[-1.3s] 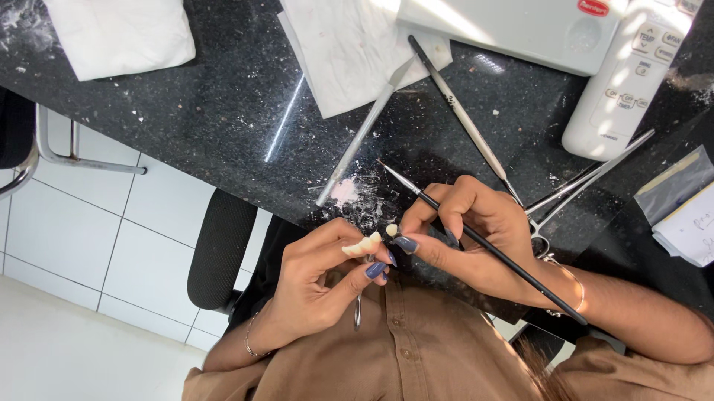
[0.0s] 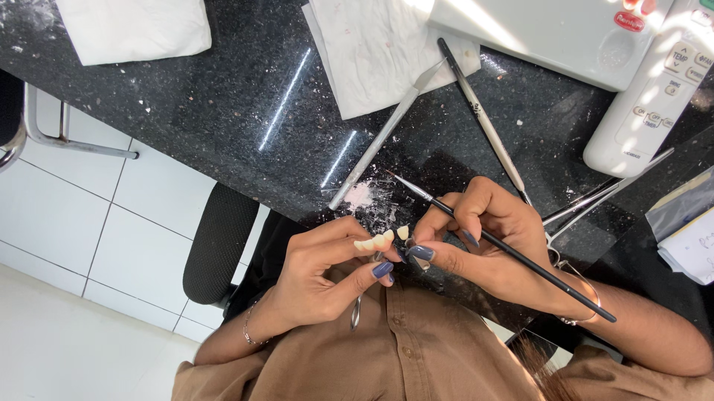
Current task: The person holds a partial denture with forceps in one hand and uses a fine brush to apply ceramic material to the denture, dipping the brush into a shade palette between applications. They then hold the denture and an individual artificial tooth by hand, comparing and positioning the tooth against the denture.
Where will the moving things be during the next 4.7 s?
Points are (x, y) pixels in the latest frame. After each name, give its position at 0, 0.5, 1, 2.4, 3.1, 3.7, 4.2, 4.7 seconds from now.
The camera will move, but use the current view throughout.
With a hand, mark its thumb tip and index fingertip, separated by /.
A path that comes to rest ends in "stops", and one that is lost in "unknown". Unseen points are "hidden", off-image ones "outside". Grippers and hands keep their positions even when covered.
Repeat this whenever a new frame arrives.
white partial denture: (376, 242) (374, 239) (375, 235) (393, 227) (424, 202) (436, 219) (425, 224) (423, 226)
steel locking forceps: (358, 301) (359, 300) (360, 301) (369, 300) (414, 279) (415, 285) (403, 292) (405, 291)
fine black-handled brush: (502, 246) (499, 244) (500, 242) (530, 234) (557, 231) (562, 237) (577, 245) (585, 260)
artificial tooth on metal shade tab: (411, 246) (410, 241) (413, 238) (462, 209) (487, 213) (489, 215) (482, 220) (500, 241)
left hand: (381, 263)/(394, 247) (379, 261)/(392, 242) (380, 259)/(395, 242) (399, 263)/(414, 242) (433, 251)/(451, 198) (439, 255)/(460, 216) (435, 256)/(453, 233) (433, 259)/(453, 237)
right hand: (433, 246)/(471, 233) (431, 243)/(470, 232) (434, 241)/(472, 230) (471, 217)/(518, 214) (506, 217)/(559, 217) (503, 238)/(564, 228) (503, 260)/(574, 248) (509, 277)/(579, 271)

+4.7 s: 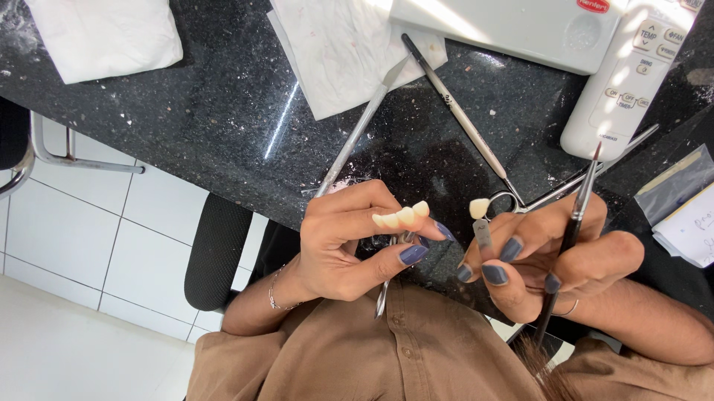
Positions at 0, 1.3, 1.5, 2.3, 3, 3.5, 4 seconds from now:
white partial denture: (402, 217) (408, 224) (416, 213) (420, 196) (409, 184) (406, 181) (415, 199)
steel locking forceps: (386, 283) (381, 285) (376, 285) (380, 274) (379, 265) (378, 263) (371, 268)
fine black-handled brush: (567, 243) (553, 251) (555, 248) (562, 220) (540, 215) (537, 222) (541, 228)
artificial tooth on metal shade tab: (482, 229) (470, 239) (470, 234) (483, 201) (454, 188) (452, 193) (459, 207)
left hand: (414, 251)/(430, 227) (412, 253)/(430, 229) (414, 244)/(432, 211) (416, 235)/(432, 206) (411, 228)/(426, 195) (409, 225)/(423, 190) (409, 228)/(424, 196)
right hand: (493, 265)/(561, 255) (481, 272)/(547, 263) (480, 268)/(544, 253) (491, 237)/(560, 220) (471, 225)/(544, 209) (468, 235)/(537, 216) (473, 247)/(543, 230)

